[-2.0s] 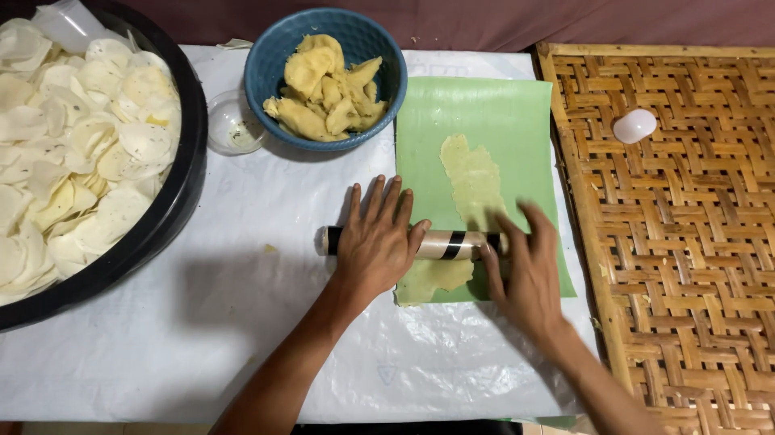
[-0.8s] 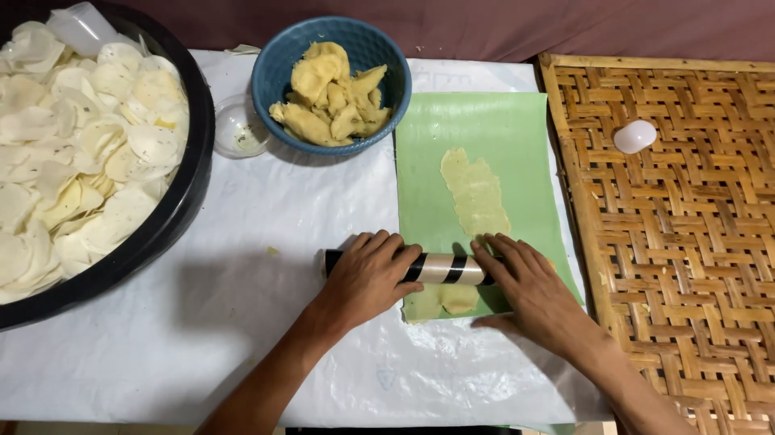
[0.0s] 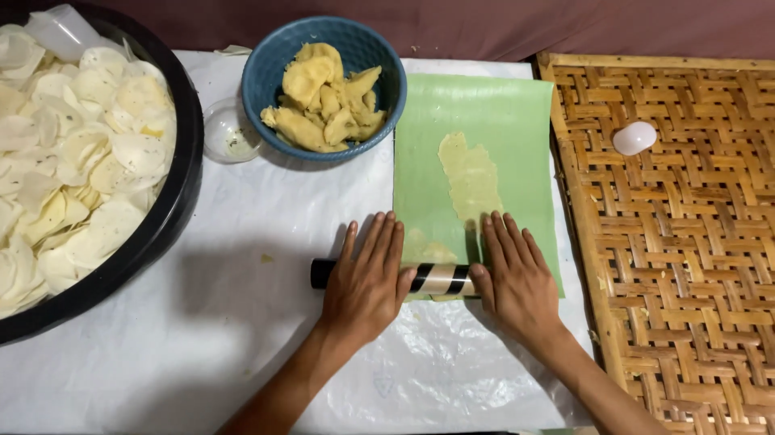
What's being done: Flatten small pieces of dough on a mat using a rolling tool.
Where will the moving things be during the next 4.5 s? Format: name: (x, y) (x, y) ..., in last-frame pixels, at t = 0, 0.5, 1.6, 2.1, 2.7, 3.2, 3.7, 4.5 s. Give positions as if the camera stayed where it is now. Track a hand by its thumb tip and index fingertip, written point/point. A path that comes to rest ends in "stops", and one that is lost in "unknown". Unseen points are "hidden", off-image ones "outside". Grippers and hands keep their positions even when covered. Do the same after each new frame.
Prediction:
black-striped rolling pin: (426, 278) (424, 307) (422, 347) (423, 346) (426, 320) (422, 268) (422, 286) (418, 332)
left hand: (415, 268)/(402, 225) (403, 353)/(401, 301) (393, 353)/(395, 361) (395, 351)/(395, 362) (402, 334)/(403, 297) (408, 251)/(385, 213) (411, 293)/(396, 247) (396, 349)/(383, 322)
right hand: (473, 265)/(484, 220) (484, 337)/(483, 294) (461, 335)/(452, 328) (436, 281)/(428, 276) (467, 265)/(461, 255) (468, 238)/(472, 208) (473, 281)/(480, 237) (474, 353)/(488, 326)

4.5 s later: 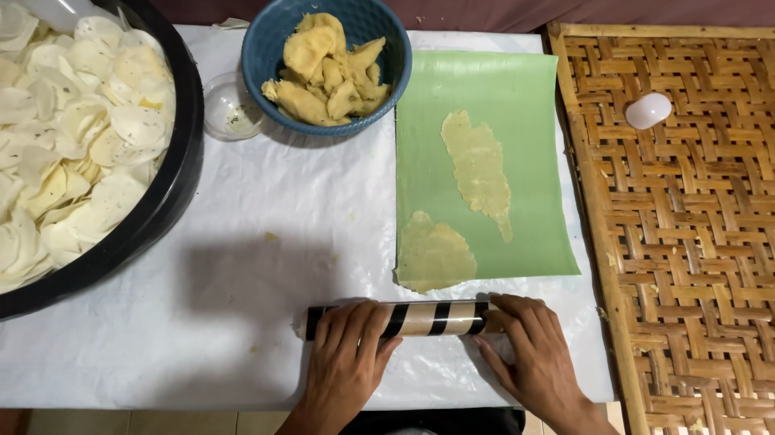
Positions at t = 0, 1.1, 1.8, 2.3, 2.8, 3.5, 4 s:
black-striped rolling pin: (421, 319) (436, 232) (433, 210) (437, 238) (437, 270) (428, 314) (418, 346)
left hand: (399, 335)/(387, 308) (404, 200)/(386, 160) (416, 195)/(401, 168) (429, 251)/(408, 225) (420, 279)/(404, 233) (397, 340)/(392, 306) (403, 358)/(375, 324)
right hand: (477, 340)/(491, 314) (457, 189)/(467, 149) (459, 156)/(477, 129) (461, 181)/(485, 159) (473, 262)/(480, 218) (514, 322)/(520, 279) (472, 296)/(451, 294)

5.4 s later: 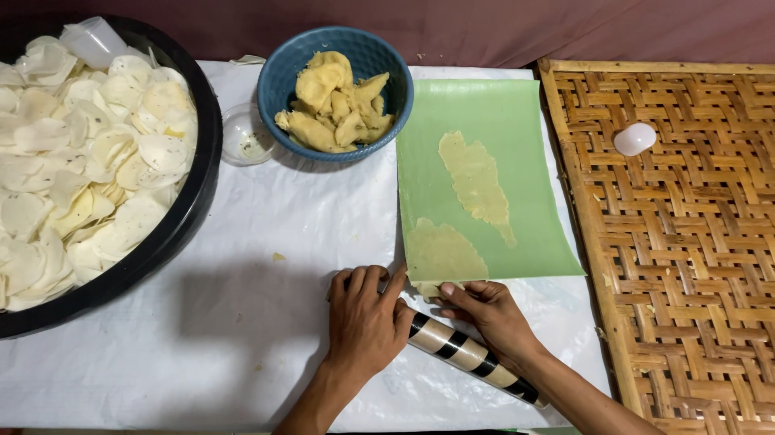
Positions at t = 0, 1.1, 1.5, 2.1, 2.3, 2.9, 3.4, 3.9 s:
small dough scrap: (430, 290) (434, 290) (427, 291) (427, 284) (456, 305) (513, 266) (475, 302) (491, 320)
left hand: (398, 302)/(406, 268) (401, 305)/(406, 267) (401, 304)/(402, 269) (403, 304)/(401, 266) (394, 309)/(391, 294) (393, 314)/(386, 304) (455, 333)/(442, 270) (404, 280)/(419, 276)
right hand: (444, 287)/(436, 295) (425, 301)/(410, 286) (422, 287)/(407, 281) (405, 282)/(403, 288) (437, 313)/(436, 315) (516, 271)/(492, 280) (474, 309)/(456, 314) (495, 339)/(469, 330)

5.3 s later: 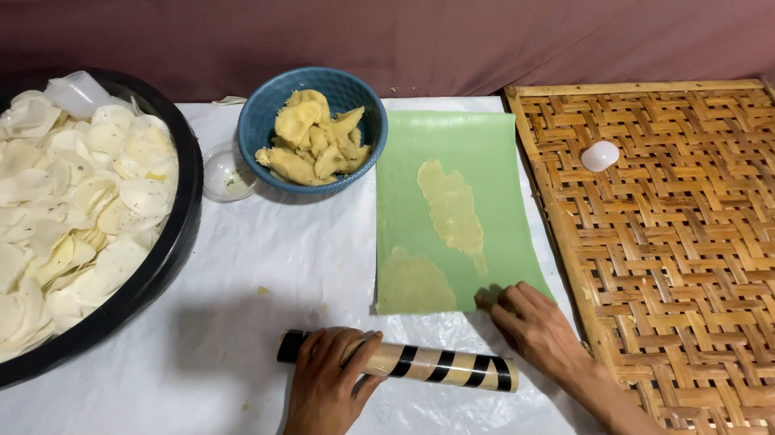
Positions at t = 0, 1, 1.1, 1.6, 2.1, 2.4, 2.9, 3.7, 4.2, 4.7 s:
black-striped rolling pin: (400, 361) (387, 354) (388, 358) (371, 348) (437, 297) (430, 300) (427, 294) (427, 301) (430, 312) (440, 349)
left hand: (384, 371)/(378, 337) (374, 366)/(368, 333) (375, 369)/(368, 335) (349, 361)/(334, 325) (425, 317)/(422, 278) (415, 320)/(421, 284) (424, 301)/(415, 262) (426, 310)/(410, 270) (426, 304)/(410, 259) (426, 391)/(427, 347)
right hand: (503, 309)/(486, 300) (460, 331)/(450, 315) (461, 327)/(452, 316) (494, 344)/(496, 347) (495, 339)/(500, 345) (472, 286)/(482, 242) (479, 265)/(477, 226) (480, 284)/(482, 241) (485, 296)/(489, 254) (501, 373)/(499, 335)

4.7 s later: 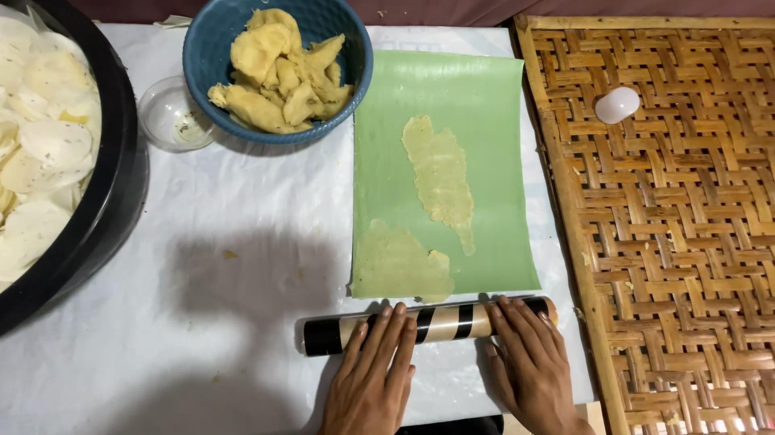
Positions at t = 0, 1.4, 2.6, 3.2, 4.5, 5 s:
black-striped rolling pin: (429, 325) (359, 372) (343, 374) (338, 364) (340, 356) (343, 350)
small dough lump: hidden hidden hidden hidden (275, 132) (371, 196)
left hand: (411, 364)/(414, 321) (344, 380)/(343, 354) (330, 391)/(326, 353) (312, 357)/(314, 347) (334, 377)/(320, 328) (335, 369)/(321, 327)
right hand: (492, 347)/(493, 309) (429, 310)/(417, 307) (426, 248)/(423, 215) (309, 120)/(302, 104) (299, 133)/(289, 129) (339, 141)/(301, 116)

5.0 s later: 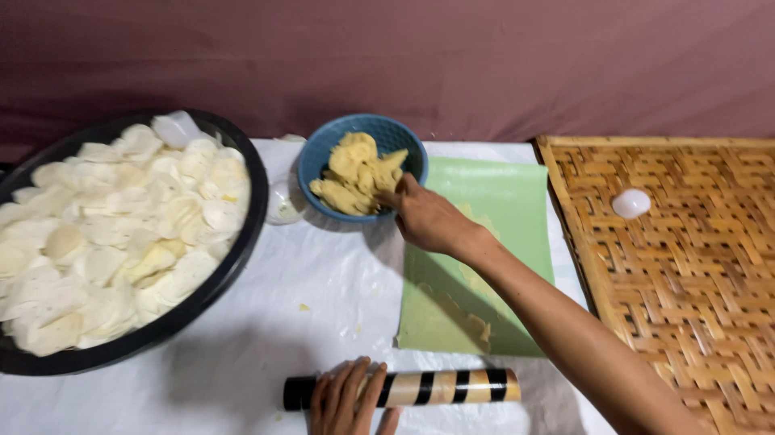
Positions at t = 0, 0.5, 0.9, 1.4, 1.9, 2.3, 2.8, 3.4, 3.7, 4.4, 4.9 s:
black-striped rolling pin: (403, 389) (400, 386) (403, 385) (406, 387) (450, 314) (467, 319) (468, 315) (463, 296) (462, 317) (465, 304) (463, 309)
small dough lump: (433, 252) (510, 304) (490, 317) stops
left hand: (396, 405)/(384, 367) (402, 398)/(386, 364) (403, 398)/(388, 364) (402, 398)/(391, 367) (446, 328)/(435, 298) (460, 335)/(460, 300) (474, 317)/(467, 277) (473, 286)/(460, 250) (465, 325)/(455, 281) (464, 289)/(449, 253) (461, 275)/(443, 237)
right hand: (402, 215)/(374, 197) (517, 320)/(504, 303) (503, 352)/(491, 329) (554, 340)/(552, 297) (534, 337)/(541, 338) (574, 327)/(584, 304) (515, 303)/(519, 268) (508, 273)/(520, 238) (507, 307)/(515, 270) (510, 288)/(518, 253) (510, 307)/(514, 268)

